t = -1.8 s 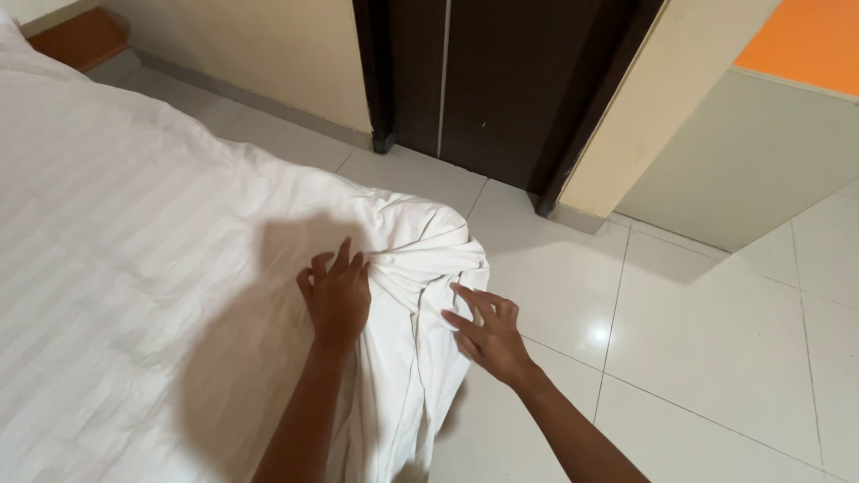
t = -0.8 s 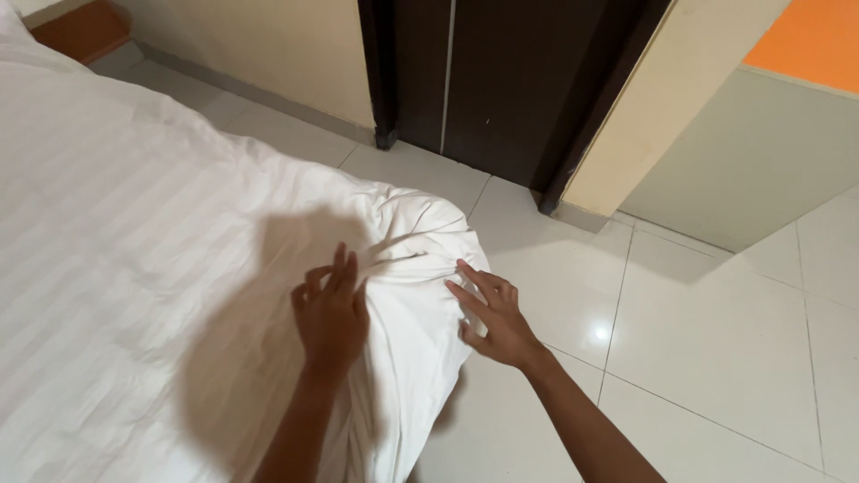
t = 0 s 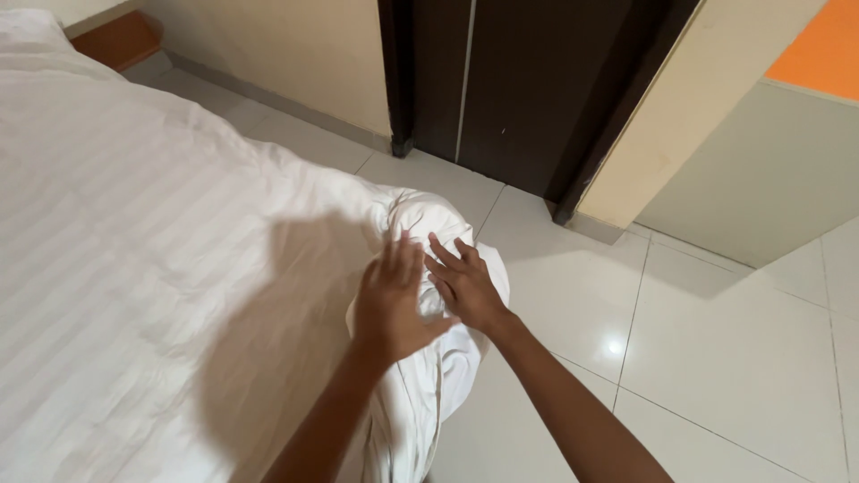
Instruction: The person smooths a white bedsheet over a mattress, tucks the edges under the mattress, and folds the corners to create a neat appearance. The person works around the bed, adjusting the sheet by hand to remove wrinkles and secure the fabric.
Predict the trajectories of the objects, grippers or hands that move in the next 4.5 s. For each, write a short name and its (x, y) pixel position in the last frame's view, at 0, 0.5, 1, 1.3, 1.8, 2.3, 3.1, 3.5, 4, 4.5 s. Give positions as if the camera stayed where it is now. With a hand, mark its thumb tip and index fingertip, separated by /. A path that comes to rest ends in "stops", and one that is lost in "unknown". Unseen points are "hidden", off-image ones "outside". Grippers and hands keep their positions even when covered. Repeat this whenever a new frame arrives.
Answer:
white bedsheet: (195, 293) (205, 288) (215, 283) (215, 285) (207, 285) (206, 285) (196, 294) (188, 289) (202, 281) (210, 284)
left hand: (440, 308)/(414, 238) (443, 256)/(455, 230) (431, 235)/(425, 208) (417, 235)/(411, 203) (397, 238)/(395, 222) (429, 246)/(425, 210) (373, 247)/(372, 212) (391, 248)/(394, 213) (441, 262)/(427, 219) (434, 271)/(423, 229)
right hand: (435, 283)/(425, 259) (464, 284)/(474, 241) (521, 287)/(521, 268) (507, 291)/(514, 273) (446, 260)/(460, 233) (469, 266)/(475, 267) (427, 300)/(438, 292) (453, 261)/(452, 249) (492, 237)/(496, 222) (476, 254)/(473, 227)

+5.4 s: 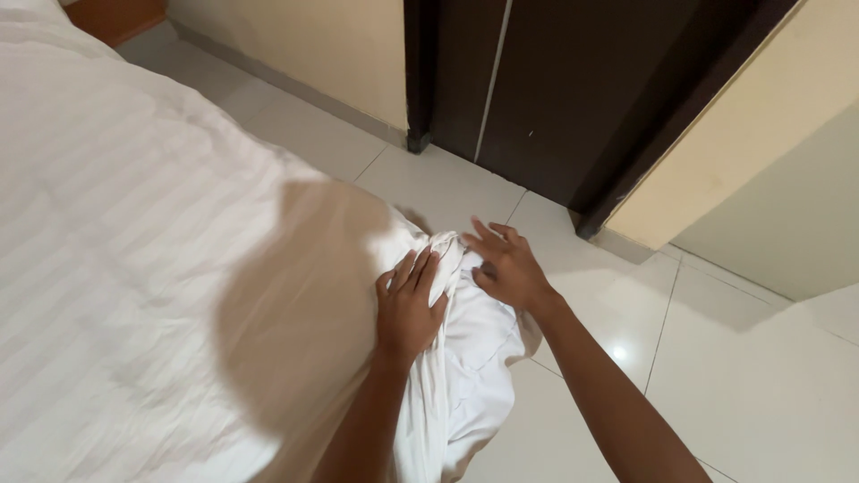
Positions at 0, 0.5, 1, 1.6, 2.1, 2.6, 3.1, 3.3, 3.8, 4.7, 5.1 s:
white bedsheet: (204, 282) (203, 296) (185, 314) (204, 302) (203, 303) (212, 292) (223, 285) (222, 286) (226, 285) (239, 289) (248, 289)
left hand: (444, 296)/(433, 254) (436, 298)/(435, 266) (459, 293)/(464, 273) (488, 304)/(488, 278) (441, 280)/(449, 264) (434, 288)/(439, 259) stops
right hand: (480, 273)/(464, 236) (460, 282)/(435, 260) (489, 287)/(470, 261) (508, 289)/(487, 265) (520, 272)/(470, 254) (491, 275)/(478, 261) (519, 282)/(514, 257) (514, 301)/(484, 263) (507, 285)/(487, 271) (502, 311)/(475, 292) (522, 305)/(509, 288)

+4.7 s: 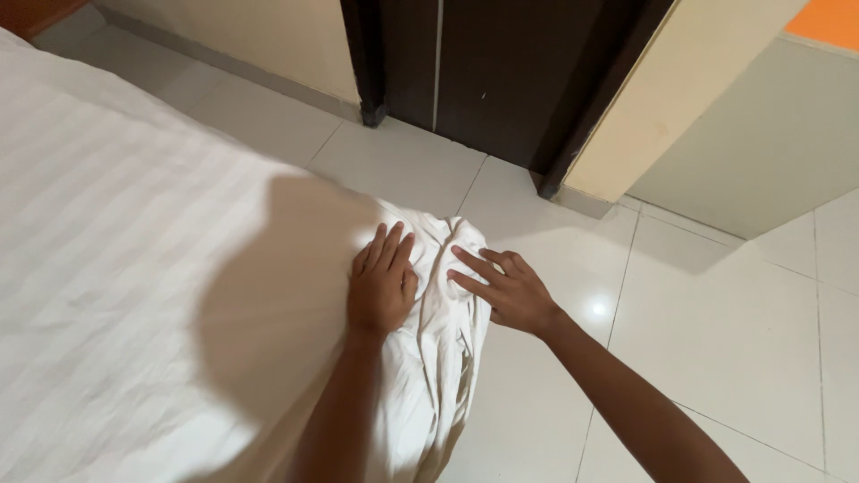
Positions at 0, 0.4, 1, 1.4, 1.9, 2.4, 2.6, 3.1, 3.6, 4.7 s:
white bedsheet: (196, 288) (207, 288) (211, 288) (213, 292) (208, 292) (175, 305) (153, 323) (120, 338) (103, 345) (30, 360)
left hand: (407, 268)/(409, 237) (407, 268)/(411, 238) (408, 268)/(410, 237) (408, 264)/(410, 235) (411, 265)/(412, 236) (411, 264)/(411, 235) (416, 269)/(409, 243) (331, 289)/(308, 253) (338, 317)/(323, 279) (238, 302)/(221, 276)
right hand: (480, 289)/(451, 273) (500, 282)/(485, 266) (539, 287)/(523, 257) (490, 292)/(481, 278) (497, 271)/(486, 248) (428, 280)/(429, 246) (430, 285)/(429, 251) (425, 288)/(432, 256) (347, 326)/(348, 282) (345, 276)/(345, 235)

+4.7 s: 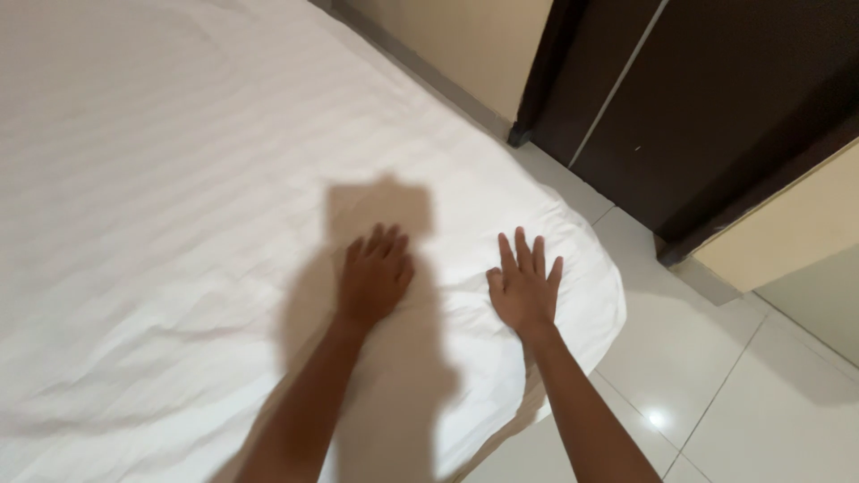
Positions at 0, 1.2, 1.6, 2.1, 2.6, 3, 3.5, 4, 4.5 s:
white bedsheet: (262, 248) (37, 433) outside outside outside outside outside outside outside
left hand: (408, 259)/(401, 235) outside/(371, 441) outside outside outside outside outside outside outside
right hand: (494, 270)/(504, 235) outside/(396, 437) outside outside outside outside outside outside outside

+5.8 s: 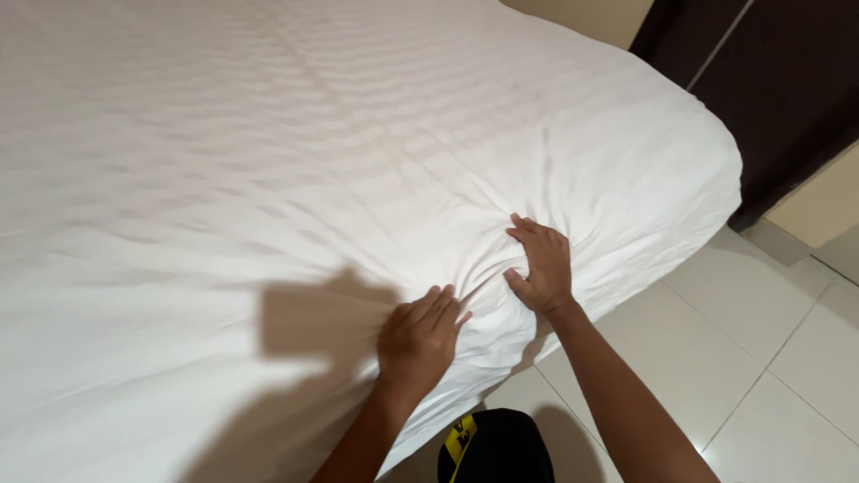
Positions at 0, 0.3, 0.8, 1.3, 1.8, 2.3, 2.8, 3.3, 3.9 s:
white bedsheet: (315, 188) (317, 188) (312, 195) (304, 192) (301, 233) (328, 252) (361, 237) (371, 222) (380, 217)
left hand: (464, 316)/(458, 307) (454, 315)/(445, 307) (457, 328)/(450, 315) (460, 325)/(453, 313) (403, 347)/(387, 312) (404, 343)/(398, 328) (428, 335)/(421, 317) (346, 402)/(314, 355) (329, 388)/(326, 374)
right hand: (503, 268)/(511, 229) (485, 286)/(487, 239) (487, 294)/(474, 277) (487, 294)/(474, 277) (494, 294)/(477, 279) (497, 296)/(482, 283) (438, 351)/(413, 280) (443, 346)/(414, 276) (439, 343)/(414, 272)

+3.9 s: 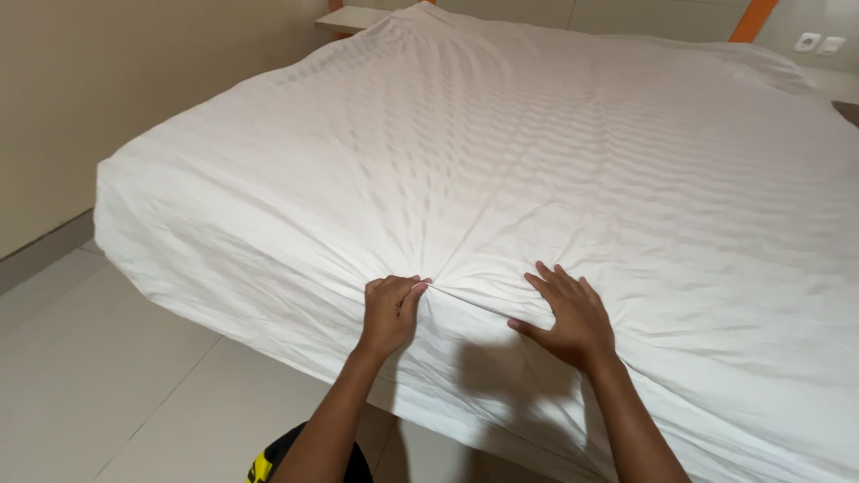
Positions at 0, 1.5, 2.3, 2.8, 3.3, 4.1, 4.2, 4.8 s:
white bedsheet: (523, 215) (507, 209) (497, 212) (468, 219) (462, 219) (446, 213) stops
left hand: (424, 286)/(429, 283) (435, 295)/(438, 291) (384, 265)/(390, 264) (372, 281)/(380, 276) (368, 296)/(370, 285) (348, 264)/(352, 247) (352, 263)/(356, 255) (362, 268)/(365, 255)
right hand: (508, 326)/(529, 275) (465, 316)/(458, 293) (459, 318)/(468, 286) (450, 328)/(466, 288) (411, 300)/(418, 270) (435, 285)/(437, 282) stops

